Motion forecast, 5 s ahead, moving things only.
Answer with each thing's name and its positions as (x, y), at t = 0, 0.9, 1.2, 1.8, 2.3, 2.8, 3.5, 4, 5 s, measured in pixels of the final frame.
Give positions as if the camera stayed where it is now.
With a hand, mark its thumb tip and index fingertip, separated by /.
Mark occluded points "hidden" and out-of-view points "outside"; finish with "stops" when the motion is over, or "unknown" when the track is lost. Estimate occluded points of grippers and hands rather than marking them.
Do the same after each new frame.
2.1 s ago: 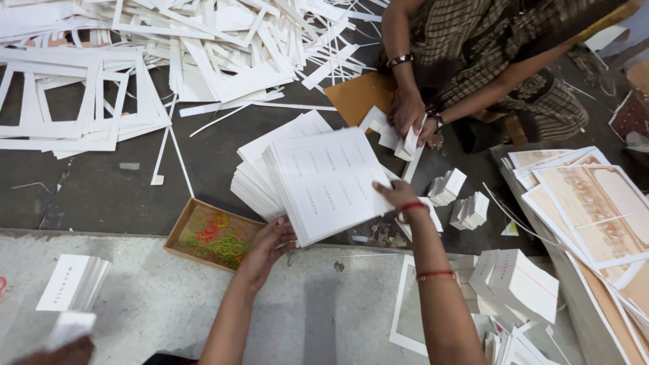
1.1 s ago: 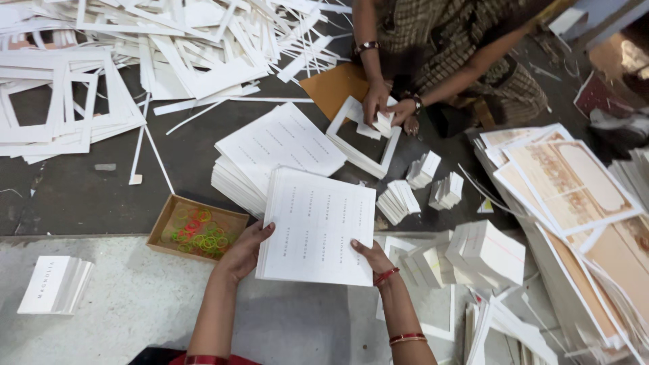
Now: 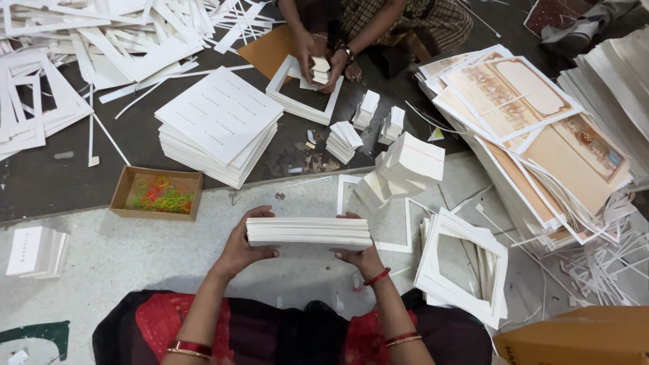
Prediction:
stack of white die-cut printed sheets: (308, 232) (314, 238) (314, 246) (314, 254) (309, 290) (310, 304) (322, 345) (315, 332) (316, 319)
left hand: (278, 257)/(271, 212) (286, 260)/(271, 218) (279, 272)/(278, 231) (275, 277)/(280, 259) (272, 304)/(277, 282) (284, 310)/(281, 292) (297, 355)/(265, 328) (284, 337)/(255, 311) (276, 317)/(276, 278)
right hand: (336, 257)/(345, 217) (342, 261)/(357, 221) (338, 269)/(339, 246) (338, 271)/(336, 252) (343, 299)/(341, 277) (339, 310)/(341, 295) (350, 354)/(365, 330) (343, 345)/(364, 324) (347, 332)/(355, 305)

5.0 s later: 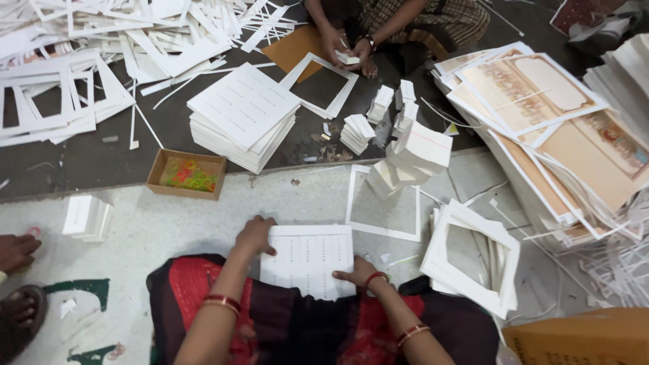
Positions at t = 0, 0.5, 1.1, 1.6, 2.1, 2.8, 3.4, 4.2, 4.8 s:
stack of white die-cut printed sheets: (308, 262) (294, 259) (296, 260) (294, 260) (292, 262) (289, 256) (292, 252) (291, 260) (292, 259)
left hand: (273, 255)/(275, 224) (267, 232)/(267, 225) (267, 226)/(258, 223) (262, 212)/(258, 234) (255, 213)/(258, 239) (259, 212)/(264, 236) (263, 210)/(273, 224) (262, 217)/(276, 231) (273, 229)/(275, 232)
right hand: (334, 275)/(345, 257) (282, 239)/(286, 223) (283, 234)/(287, 224) (274, 218)/(285, 228) (272, 214)/(284, 230) (261, 215)/(280, 228) (274, 199)/(282, 210) (260, 249)/(272, 238) (275, 252)/(279, 234)

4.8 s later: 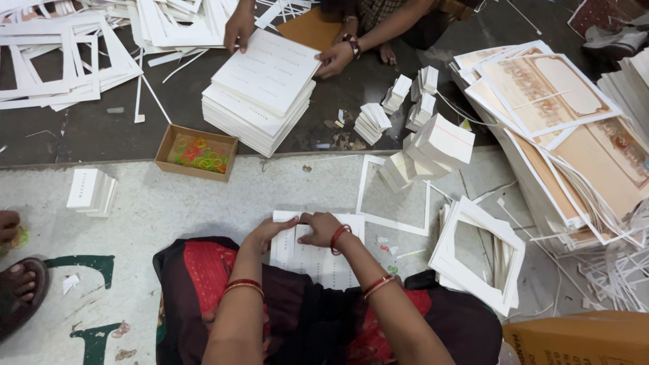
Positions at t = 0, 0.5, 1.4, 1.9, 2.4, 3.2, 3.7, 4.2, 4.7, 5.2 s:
small bundle of white cards: hidden hidden hidden hidden hidden (307, 259) (298, 204) (247, 200) (250, 208) (250, 208)
left hand: (300, 218)/(299, 220) (300, 221)/(296, 226) (296, 219)/(295, 222) (300, 219)/(294, 225) (301, 220)/(296, 226) (305, 222)/(299, 227) (303, 216)/(295, 218) (293, 198)/(284, 198) (288, 203)/(284, 219) (292, 213)/(280, 229)
right hand: (300, 241)/(303, 223) (306, 250)/(300, 231) (308, 237)/(302, 230) (309, 243)/(300, 227) (309, 252)/(304, 239) (319, 271)/(316, 262) (298, 203)/(306, 194) (239, 188)/(248, 176) (297, 228)/(297, 230) (283, 239)/(291, 241)

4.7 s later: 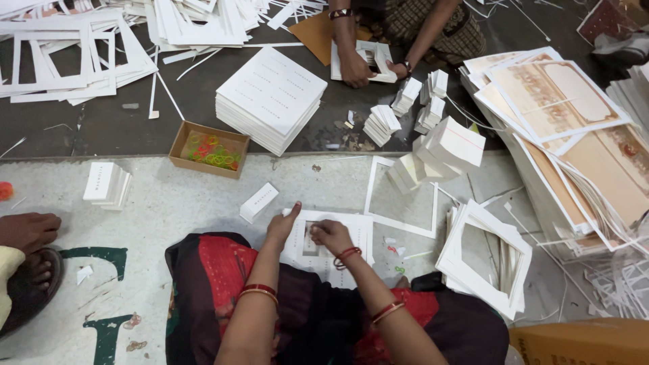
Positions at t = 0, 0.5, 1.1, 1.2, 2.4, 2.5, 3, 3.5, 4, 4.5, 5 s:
small bundle of white cards: hidden hidden hidden hidden (297, 245) (300, 249) (270, 187) (265, 196) (265, 196) hidden hidden
left hand: (302, 200)/(297, 215) (307, 209)/(293, 225) (306, 207)/(292, 217) (308, 209)/(290, 216) (304, 204)/(302, 219) (303, 206)/(306, 222) (304, 216)/(295, 211) (290, 201)/(284, 210) (300, 209)/(300, 223) (317, 219)/(312, 222) (346, 225)/(333, 225)
right hand: (311, 224)/(310, 226) (296, 235)/(304, 237) (297, 234)/(303, 235) (296, 231)/(305, 237) (303, 251)/(305, 235) (309, 255)/(310, 240) (266, 182)/(273, 184) (279, 172)/(287, 172) (304, 194)/(306, 210) (345, 204)/(354, 220) (350, 205)/(356, 220)

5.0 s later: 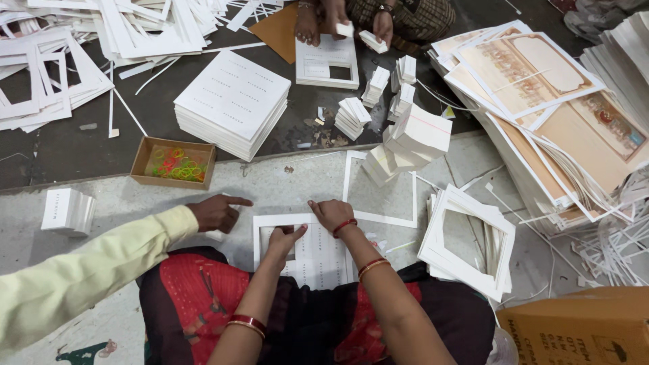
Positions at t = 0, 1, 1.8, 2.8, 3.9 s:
small bundle of white cards: hidden hidden (299, 232) (299, 230) (191, 184)
left hand: (308, 224)/(297, 225) (303, 228)/(301, 229) (306, 229)/(300, 231) (307, 230)/(295, 229) (199, 186)/(187, 171)
right hand: (310, 202)/(320, 216) (289, 207)/(300, 217) (301, 197)/(311, 214) (302, 196)/(313, 213) (305, 193)/(316, 210)

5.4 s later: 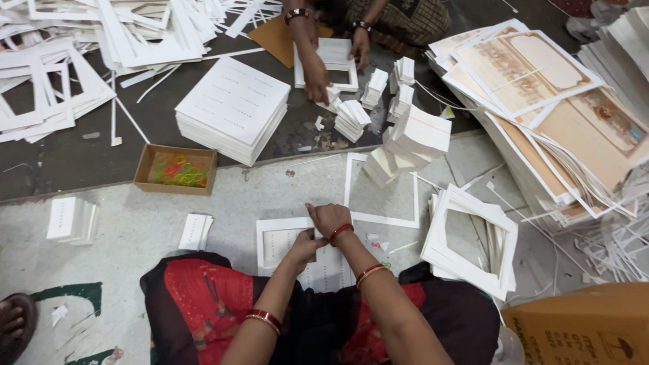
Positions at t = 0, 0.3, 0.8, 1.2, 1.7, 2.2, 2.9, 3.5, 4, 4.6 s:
small bundle of white cards: hidden hidden (333, 236) (336, 236) (324, 230) (269, 212) (252, 209) (248, 215) (118, 266) (114, 288)
left hand: (330, 238)/(328, 231) (334, 234)/(326, 231) (341, 235)/(336, 226) (342, 238)/(338, 228) (327, 227)/(318, 217) (268, 203)/(267, 196) (236, 200)/(238, 197) (250, 201)/(248, 198) (121, 243)/(112, 252) (245, 232)/(231, 222)
right hand: (307, 206)/(320, 222) (322, 202)/(334, 220) (321, 197)/(334, 211) (317, 211)/(338, 221) (340, 201)/(341, 208) (281, 215)/(284, 209) (268, 210)/(265, 208) (258, 221)/(264, 209) (318, 217)/(321, 211) (284, 266)/(285, 250)

